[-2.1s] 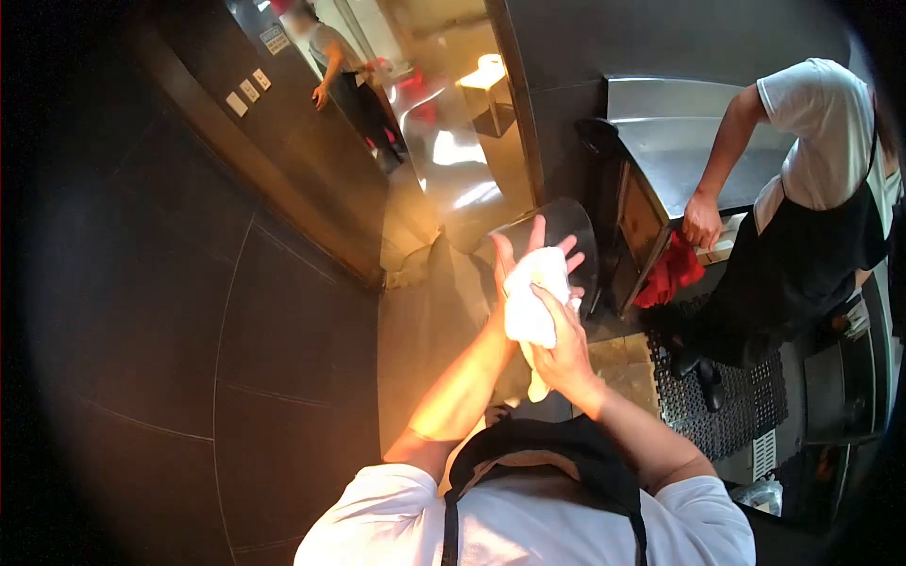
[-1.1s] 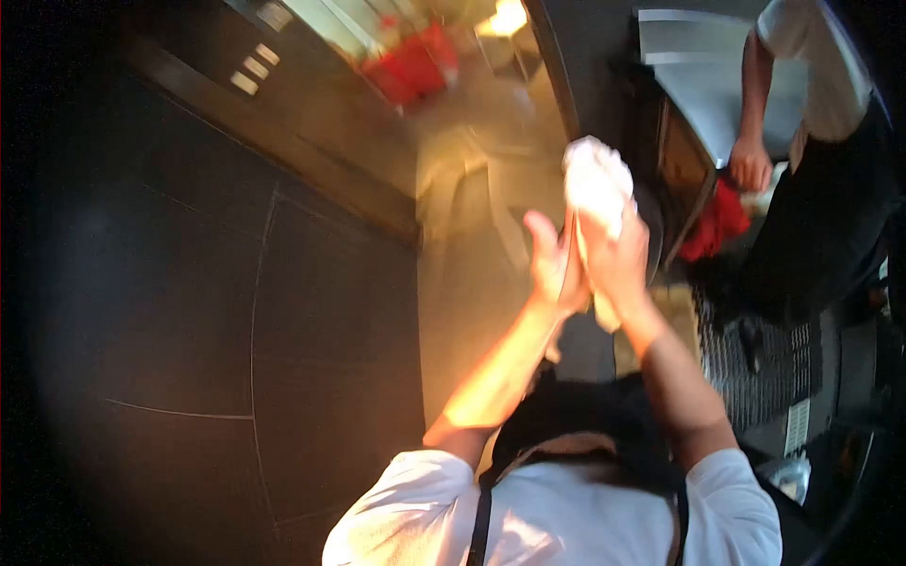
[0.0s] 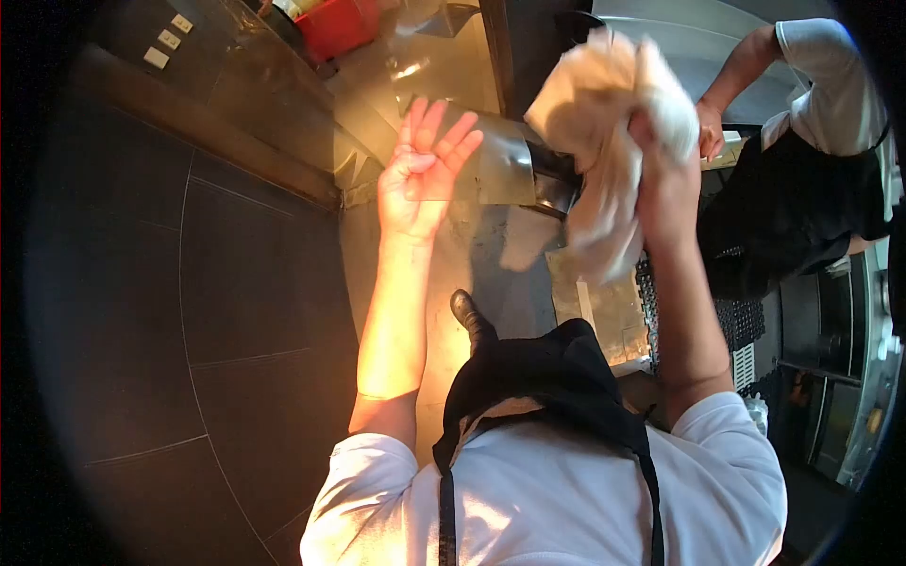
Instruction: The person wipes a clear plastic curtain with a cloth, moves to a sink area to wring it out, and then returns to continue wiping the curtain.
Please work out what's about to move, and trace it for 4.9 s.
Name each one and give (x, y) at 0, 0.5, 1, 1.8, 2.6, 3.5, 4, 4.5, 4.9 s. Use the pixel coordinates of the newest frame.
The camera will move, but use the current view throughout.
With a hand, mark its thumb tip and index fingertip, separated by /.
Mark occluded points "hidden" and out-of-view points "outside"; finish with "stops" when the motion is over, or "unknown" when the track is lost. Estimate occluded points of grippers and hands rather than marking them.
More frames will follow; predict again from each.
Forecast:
white cloth: (606, 134) (430, 239) (576, 235) (461, 177) (536, 261) (617, 298) (638, 290) (525, 178) (481, 142)
clear plastic curtain strip: (460, 127) (449, 142) (430, 169) (411, 164) (461, 218) hidden hidden (433, 49) (421, 27)
left hand: (416, 156)/(418, 99) (398, 212)/(431, 178) (410, 220)/(430, 196) (385, 205)/(443, 169) (462, 271)/(505, 247) (591, 232)/(572, 214) (474, 265)/(462, 263) (453, 82)/(440, 85) outside/(390, 1)
right hand: (618, 130)/(612, 103) (445, 263)/(434, 236) (598, 201)/(575, 200) (454, 210)/(447, 175) (518, 238)/(518, 238) (614, 301)/(621, 290) (663, 275)/(647, 265) (549, 157)/(536, 163) (511, 118)/(497, 127)

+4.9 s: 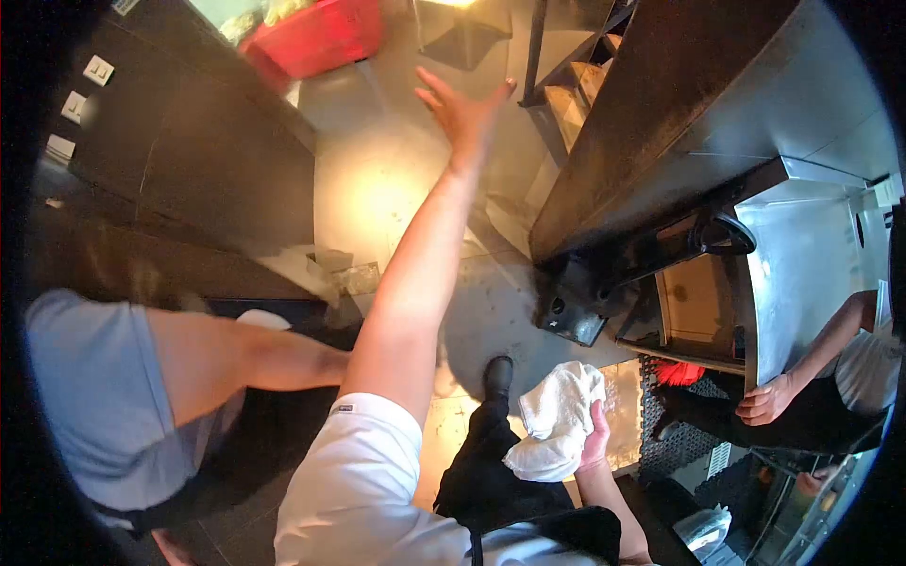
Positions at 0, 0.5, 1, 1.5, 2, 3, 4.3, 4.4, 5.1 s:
white cloth: (555, 420) (563, 417) (582, 415) (631, 379) (607, 503) outside outside outside hidden
clear plastic curtain strip: (474, 156) (438, 154) (440, 141) (459, 403) (499, 542) outside hidden hidden hidden
left hand: (506, 86)/(418, 78) (538, 106)/(435, 106) (494, 127)/(452, 111) (481, 435)/(524, 369) (567, 536)/(626, 472) outside unknown
right hand: (602, 400)/(574, 383) (610, 396)/(580, 383) (624, 394)/(597, 379) (635, 389)/(620, 374) (566, 546)/(574, 529) outside outside outside unknown

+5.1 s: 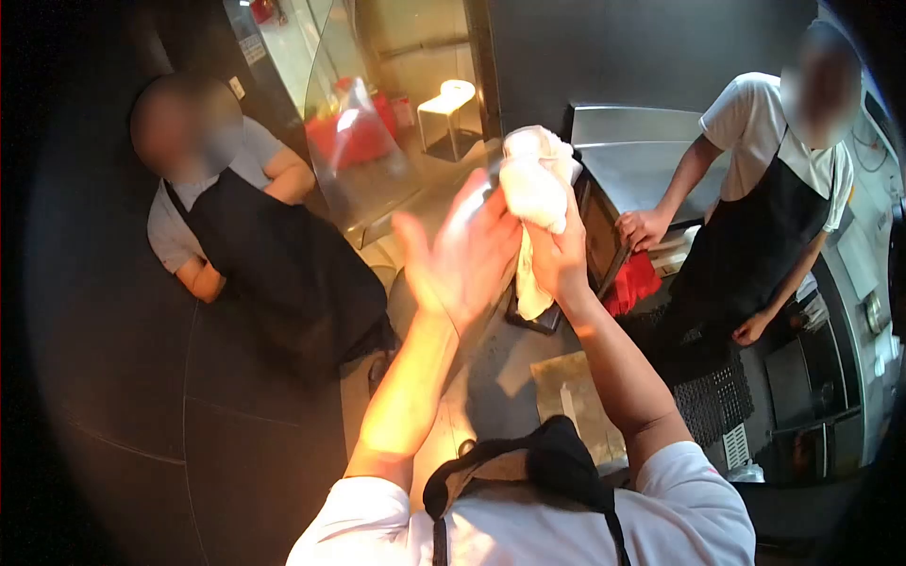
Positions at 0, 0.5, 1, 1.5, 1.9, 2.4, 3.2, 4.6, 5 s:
white cloth: (535, 198) (440, 285) (486, 313) (501, 264) (530, 267) (484, 283) (524, 267) (452, 323) (481, 307)
clear plastic curtain strip: (389, 170) (400, 160) (412, 194) (424, 198) (423, 219) (411, 209) (440, 227) (432, 221) (433, 231)
left hand: (401, 228)/(489, 189) (421, 240)/(481, 209) (445, 249)/(501, 241) (433, 249)/(495, 229) (424, 251)/(482, 229) (440, 278)/(495, 259) (447, 262)/(507, 251) (416, 270)/(475, 246) (424, 277)/(486, 256)
right hand: (523, 217)/(523, 192) (446, 308)/(447, 268) (480, 335)/(479, 294) (491, 285)/(493, 254) (516, 273)/(517, 249) (471, 306)/(470, 267) (505, 256)/(507, 251) (462, 333)/(460, 297) (476, 316)/(476, 285)

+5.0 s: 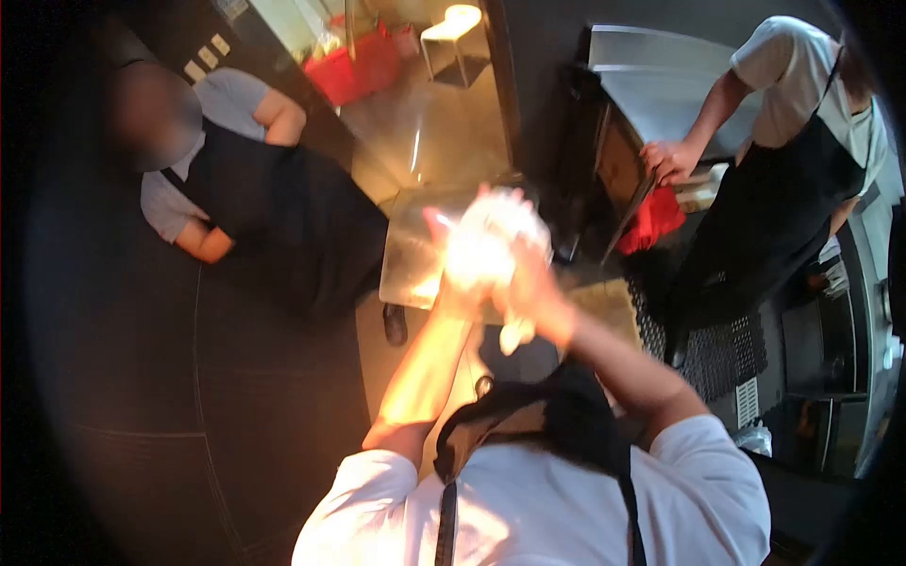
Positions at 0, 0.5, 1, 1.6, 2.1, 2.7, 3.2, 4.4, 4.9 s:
white cloth: (491, 248) (480, 241) (481, 239) (451, 282) (500, 231) (456, 261) (534, 269) (584, 253) (545, 159)
clear plastic curtain strip: (432, 163) (444, 134) (436, 140) (444, 139) (452, 146) (433, 145) (444, 162) (438, 76) (438, 76)
clear plastic curtain strip: hidden hidden hidden hidden hidden hidden (370, 143) (370, 143) (366, 23)
left hand: (424, 215)/(495, 188) (427, 215)/(482, 208) (432, 234)/(488, 209) (443, 231)/(498, 211) (414, 225)/(491, 204) (407, 244)/(455, 207) (452, 281)/(472, 267) (463, 235)/(448, 230) (362, 42)/(345, 52)
right hand: (485, 259)/(485, 222) (485, 268)/(481, 232) (476, 257)/(470, 222) (453, 297)/(442, 263) (498, 243)/(489, 227) (456, 285)/(462, 246) (549, 253)/(537, 255) (623, 238)/(609, 221) (574, 133)/(553, 127)

